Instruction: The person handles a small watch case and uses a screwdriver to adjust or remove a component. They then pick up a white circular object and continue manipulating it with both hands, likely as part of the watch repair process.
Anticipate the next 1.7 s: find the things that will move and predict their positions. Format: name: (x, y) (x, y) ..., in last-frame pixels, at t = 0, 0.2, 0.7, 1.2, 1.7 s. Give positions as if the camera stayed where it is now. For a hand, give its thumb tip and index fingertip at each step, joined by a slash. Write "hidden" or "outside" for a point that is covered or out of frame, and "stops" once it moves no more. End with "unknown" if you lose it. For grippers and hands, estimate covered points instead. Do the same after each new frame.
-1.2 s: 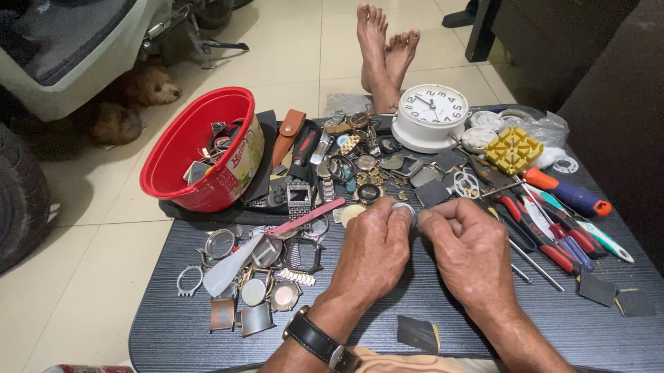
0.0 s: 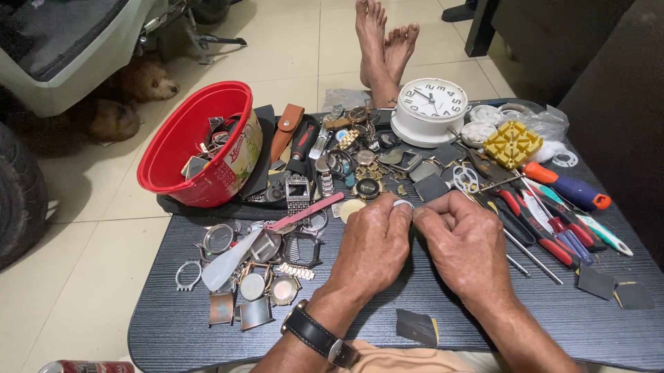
left hand: (402, 210)/(400, 229) (402, 208)/(401, 229) (402, 207)/(399, 229) (400, 203)/(402, 220) (400, 205)/(406, 211)

